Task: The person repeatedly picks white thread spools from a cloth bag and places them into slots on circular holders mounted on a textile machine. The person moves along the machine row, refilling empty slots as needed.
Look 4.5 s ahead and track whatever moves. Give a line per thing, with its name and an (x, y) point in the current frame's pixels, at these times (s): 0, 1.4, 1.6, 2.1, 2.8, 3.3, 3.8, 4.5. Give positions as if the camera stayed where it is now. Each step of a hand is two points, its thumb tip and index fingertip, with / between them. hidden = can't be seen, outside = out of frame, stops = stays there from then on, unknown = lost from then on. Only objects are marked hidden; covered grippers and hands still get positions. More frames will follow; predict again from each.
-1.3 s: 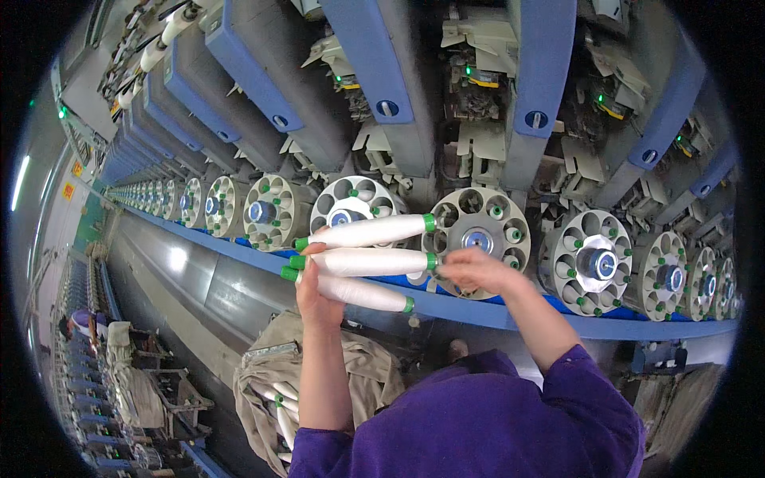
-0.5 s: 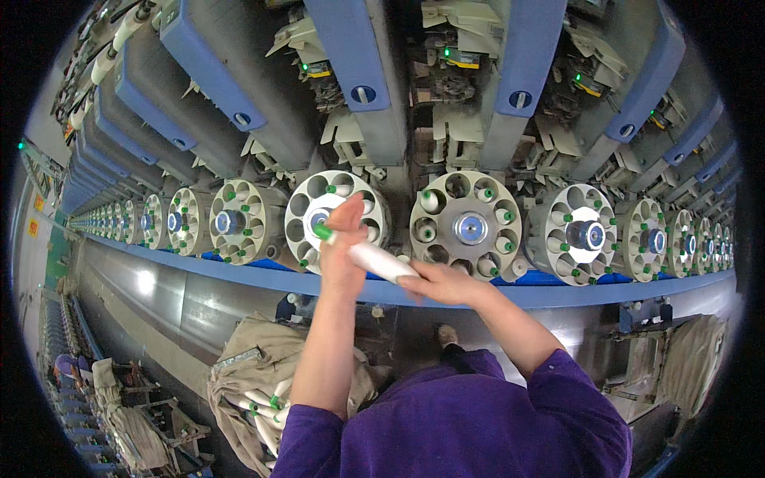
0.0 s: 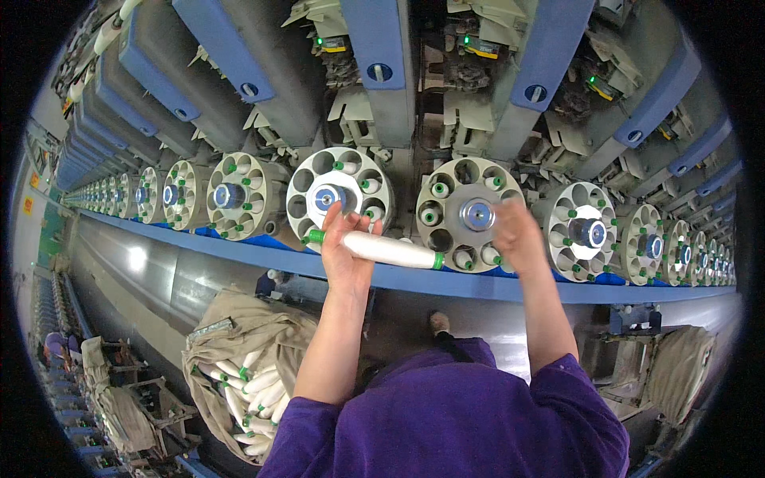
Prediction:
bunch of white thread spools: hidden hidden hidden (280, 374) (229, 402) (196, 406) (231, 335) (187, 215)
white thread spool with green tips: hidden hidden hidden hidden (254, 353) (232, 339) (243, 277) (235, 162)
left hand: (342, 215)/(336, 205) (406, 215)/(396, 207) (354, 264)/(328, 251) (290, 371)/(280, 359) (226, 392)/(218, 380) (166, 397)/(172, 390) (195, 319)/(207, 312) (172, 183)/(189, 182)
right hand: (513, 198)/(499, 206) (495, 196)/(496, 202) (502, 198)/(505, 201) (333, 282)/(330, 275) (258, 362)/(258, 346) (235, 351)/(231, 342) (271, 252)/(265, 256) (296, 157)/(287, 140)

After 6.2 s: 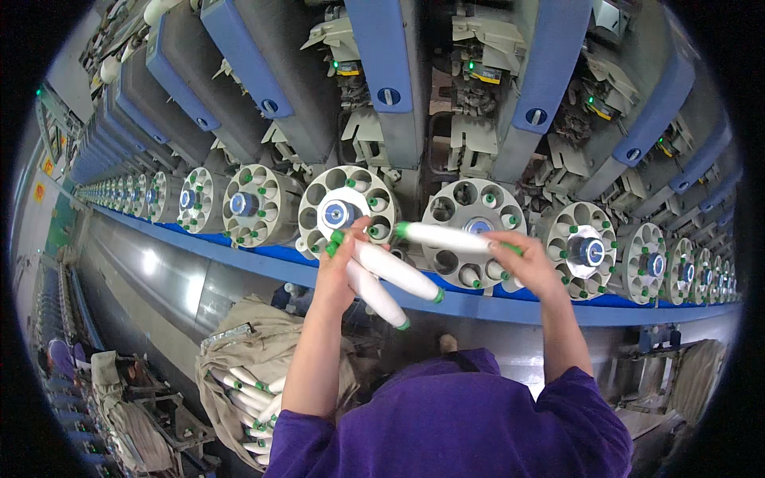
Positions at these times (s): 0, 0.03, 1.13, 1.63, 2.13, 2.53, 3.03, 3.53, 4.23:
bunch of white thread spools: (385, 281) (387, 279) (383, 253) (390, 255) (433, 240) (440, 237) (440, 237) hidden hidden
white thread spool with green tips: hidden hidden hidden hidden hidden hidden (280, 386) (280, 386) (258, 326)
left hand: (352, 237)/(366, 235) (348, 233)/(364, 232) (315, 242)/(337, 230) (321, 245)/(346, 232) (436, 235)/(433, 229) (465, 234)/(474, 254) (373, 307)/(369, 301) (253, 405)/(253, 403) (248, 358)/(243, 355)
right hand: (490, 245)/(484, 238) (492, 241)/(488, 232) (440, 280)/(433, 285) (537, 207)/(526, 203) (516, 271)/(515, 276) (480, 244)/(472, 251) (507, 205)/(504, 195) (300, 365)/(297, 359) (291, 353)/(292, 337)

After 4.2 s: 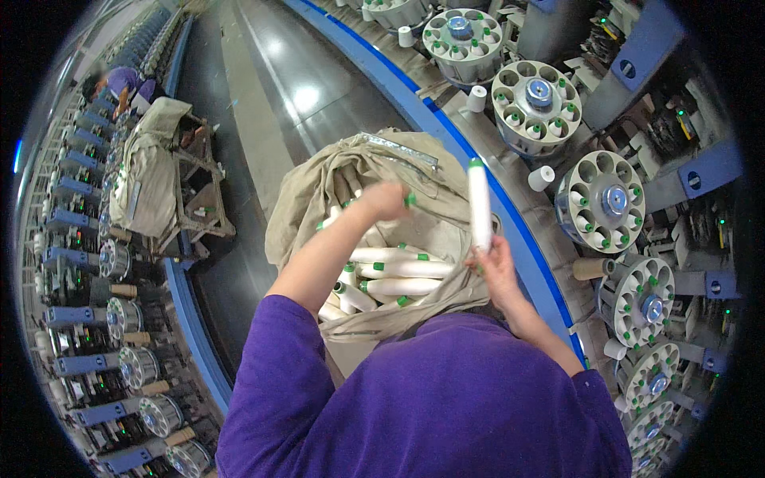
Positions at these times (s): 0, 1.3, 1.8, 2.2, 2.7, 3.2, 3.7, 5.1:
bunch of white thread spools: (397, 206) (595, 137) (567, 132) (556, 131) (567, 148) (589, 187) (584, 194) hidden
white thread spool with green tips: (479, 206) (635, 127) (603, 119) (592, 115) (598, 129) (608, 164) hidden hidden
bunch of white thread spools: hidden hidden hidden hidden hidden hidden (354, 140) (441, 24)
left hand: (404, 214)/(398, 205) (592, 87)/(601, 96) (555, 76)/(568, 92) (543, 74)/(557, 88) (571, 115)/(574, 122) (576, 202)/(595, 188) (369, 140)/(364, 143) outside
right hand: (477, 254)/(483, 239) (681, 245)/(675, 243) (648, 210)/(641, 219) (657, 241)/(652, 246) (631, 218)/(625, 218) (615, 217)/(616, 220) (644, 195)/(644, 197) (497, 72)/(472, 79)

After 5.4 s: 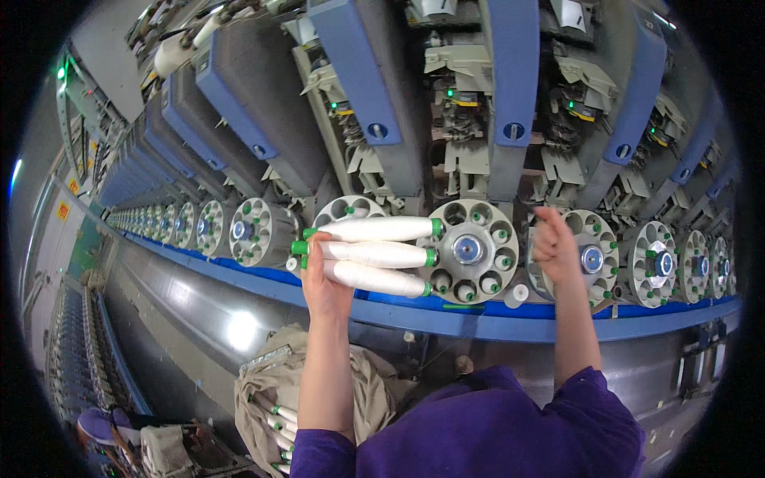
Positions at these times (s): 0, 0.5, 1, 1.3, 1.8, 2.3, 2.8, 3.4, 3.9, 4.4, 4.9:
beige cloth bag cart: (313, 400) (313, 400) (313, 400) (313, 400) (313, 400) (313, 400) (287, 392) (236, 362) stops
bunch of white thread spools: (371, 253) (360, 251) (379, 256) (417, 250) (396, 347) (330, 355) hidden hidden hidden hidden hidden
bunch of white thread spools: hidden hidden hidden hidden hidden hidden (290, 404) (228, 357) (226, 286) (248, 253) (256, 251)
white thread spool with green tips: hidden hidden hidden hidden hidden hidden hidden (233, 295) (233, 268) (245, 234) (254, 233)
left hand: (306, 244)/(325, 239) (305, 238)/(323, 236) (338, 233)/(352, 235) (417, 244)/(414, 231) (387, 304)/(393, 304) (334, 348)/(334, 350) (283, 407)/(284, 405) (214, 344)/(217, 337) (204, 284)/(214, 275) (212, 247)/(224, 243) (227, 242)/(239, 240)
right hand: (540, 213)/(525, 219) (536, 231)/(531, 238) (467, 254)/(467, 264) (517, 257)/(506, 264) (493, 282)/(502, 275) (412, 246)/(410, 235) (304, 404)/(291, 392) (265, 298)/(265, 291) (277, 262)/(276, 262) (292, 233)/(292, 254) (364, 220)/(359, 227)

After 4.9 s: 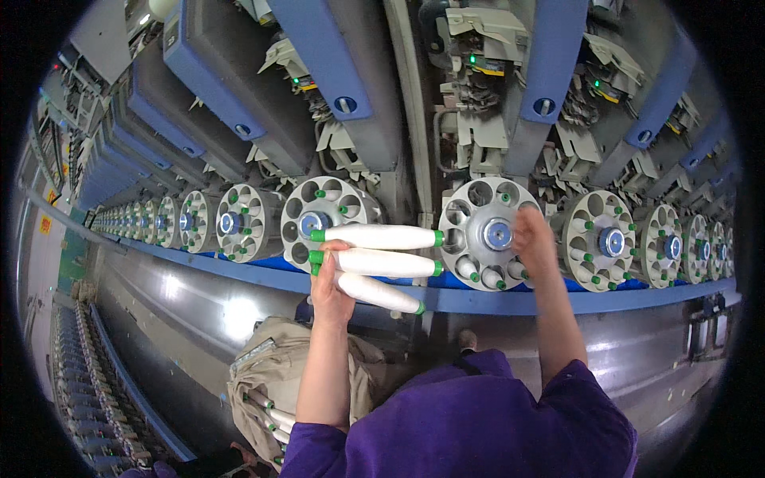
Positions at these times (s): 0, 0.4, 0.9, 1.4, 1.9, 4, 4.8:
bunch of white thread spools: (378, 263) (399, 249) (442, 248) (406, 354) hidden hidden hidden
white thread spool with green tips: (378, 237) (401, 225) (461, 215) hidden hidden hidden hidden
bunch of white thread spools: hidden hidden hidden hidden (277, 398) (235, 235) (265, 250)
left hand: (322, 254)/(340, 247) (363, 237)/(372, 232) (448, 243)/(438, 217) (400, 306)/(401, 299) (285, 391)/(284, 390) (199, 235)/(209, 227) (258, 230)/(261, 204)
right hand: (526, 211)/(519, 219) (502, 240)/(497, 247) (555, 250)/(548, 255) (522, 240)/(519, 218) (372, 340)/(366, 333) (368, 202)/(367, 210) (289, 212)/(293, 229)

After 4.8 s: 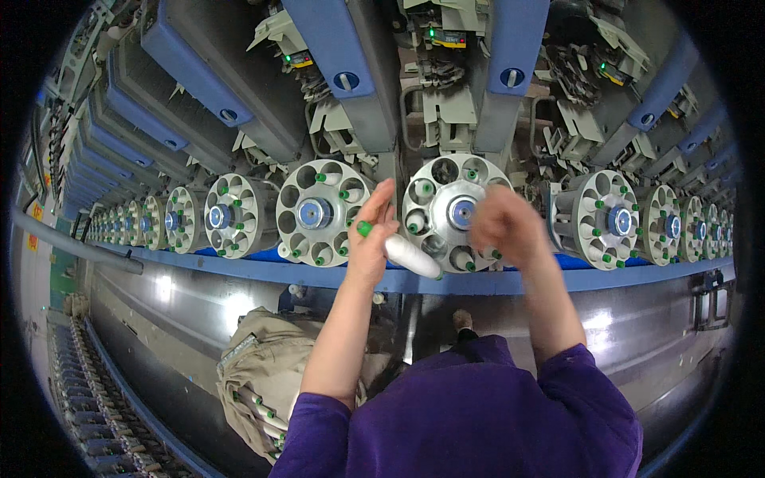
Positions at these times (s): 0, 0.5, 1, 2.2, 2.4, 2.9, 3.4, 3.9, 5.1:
beige cloth bag cart: (287, 382) (287, 382) (287, 382) (284, 392) (252, 374) stops
bunch of white thread spools: (404, 252) (361, 262) (479, 248) hidden hidden hidden hidden hidden hidden
bunch of white thread spools: hidden hidden hidden (282, 416) (274, 413) (282, 370) (207, 252) (233, 244) (285, 211)
white thread spool with green tips: hidden hidden hidden (293, 396) (294, 386) (285, 370) (202, 239) (230, 231) (287, 197)
left hand: (390, 224)/(388, 188) (306, 240)/(293, 221) (478, 237)/(476, 233) (288, 422)/(285, 412) (281, 413)/(271, 402) (253, 339)/(265, 332) (165, 247)/(176, 238) (193, 232)/(209, 224) (276, 223)/(273, 210)
right hand: (488, 201)/(481, 223) (510, 190)/(506, 206) (504, 202)/(503, 219) (311, 376)/(302, 372) (308, 374)/(307, 367) (301, 377)/(306, 363) (318, 231)/(329, 251) (285, 227)/(296, 241) (331, 200)/(337, 201)

